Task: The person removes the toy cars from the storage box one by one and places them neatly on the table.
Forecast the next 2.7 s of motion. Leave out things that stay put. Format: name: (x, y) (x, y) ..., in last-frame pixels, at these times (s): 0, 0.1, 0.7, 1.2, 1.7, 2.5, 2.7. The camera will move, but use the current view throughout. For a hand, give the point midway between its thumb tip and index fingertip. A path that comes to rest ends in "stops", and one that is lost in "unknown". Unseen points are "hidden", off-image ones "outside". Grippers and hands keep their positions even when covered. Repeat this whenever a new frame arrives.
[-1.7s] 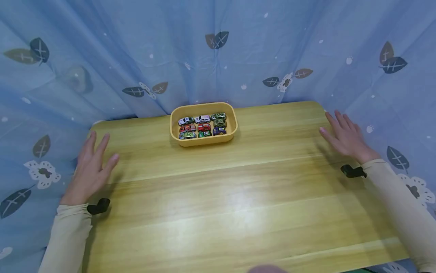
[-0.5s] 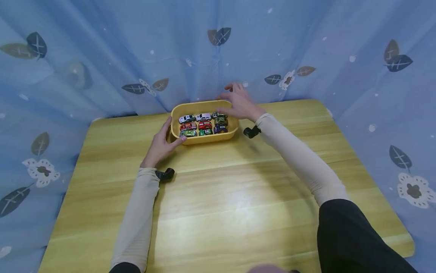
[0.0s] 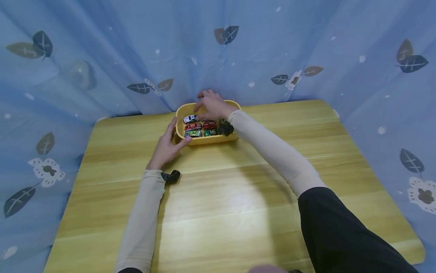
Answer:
white and black toy police car: (191, 118) (191, 118) (190, 119) (190, 119) (190, 119) (200, 104) (208, 101)
right hand: (193, 115) (192, 117) (189, 116) (190, 118) (190, 119) (200, 104) (210, 100)

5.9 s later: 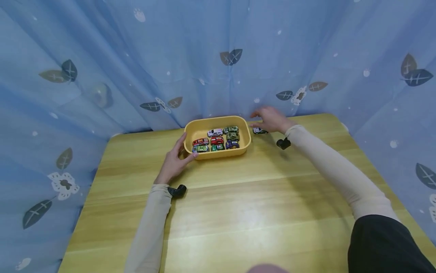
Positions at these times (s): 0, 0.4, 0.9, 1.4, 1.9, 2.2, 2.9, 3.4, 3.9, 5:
red toy race car: (200, 142) (200, 142) (200, 142) (200, 142) (199, 142) (199, 142) (198, 142) (199, 135) (222, 124) (264, 135)
right hand: (248, 122) (220, 121) (203, 135) (201, 139) (201, 139) (200, 140) (200, 143) (202, 137) (224, 125) (265, 135)

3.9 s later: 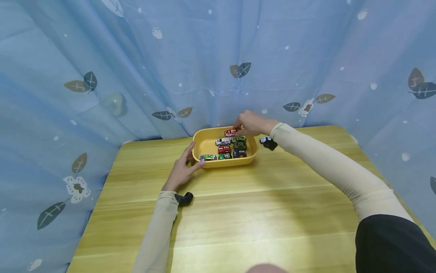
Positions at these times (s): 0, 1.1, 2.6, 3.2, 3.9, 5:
red toy race car: (231, 133) (272, 145) (270, 150) stops
right hand: (232, 135) (272, 145) (271, 151) (265, 140) (226, 141) (208, 155)

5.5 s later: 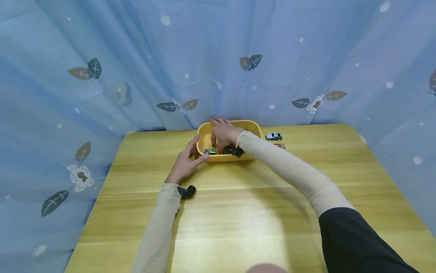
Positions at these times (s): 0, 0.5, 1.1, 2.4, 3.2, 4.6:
lime green and blue toy car: (211, 151) (211, 151) (212, 142) (267, 135) (279, 154) (278, 159)
right hand: (213, 151) (214, 151) (214, 141) (269, 135) (281, 153) (277, 152)

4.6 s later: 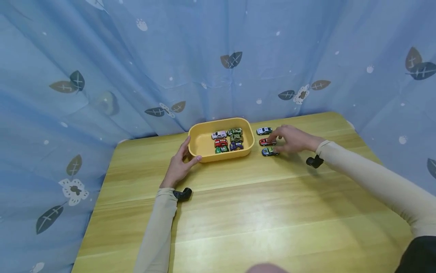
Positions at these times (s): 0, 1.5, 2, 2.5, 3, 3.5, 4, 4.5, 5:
white toy car with pink markings: (219, 135) (219, 135) (218, 135) (218, 135) (217, 135) (218, 132) (220, 123) (237, 118) (264, 113)
right hand: (269, 146) (222, 134) (218, 132) (219, 134) (219, 136) (218, 131) (222, 122) (238, 118) (265, 111)

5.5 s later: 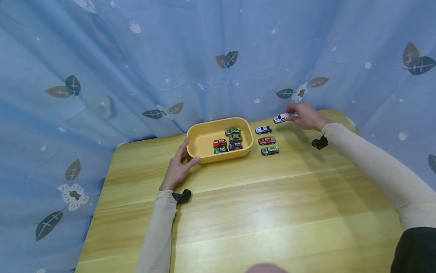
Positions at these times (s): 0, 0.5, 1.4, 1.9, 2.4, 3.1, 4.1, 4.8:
white toy car with pink markings: (281, 118) (284, 124) (282, 126) stops
right hand: (284, 117) (286, 123) (284, 124) (275, 116) (225, 127) (218, 137) (216, 143) (215, 139)

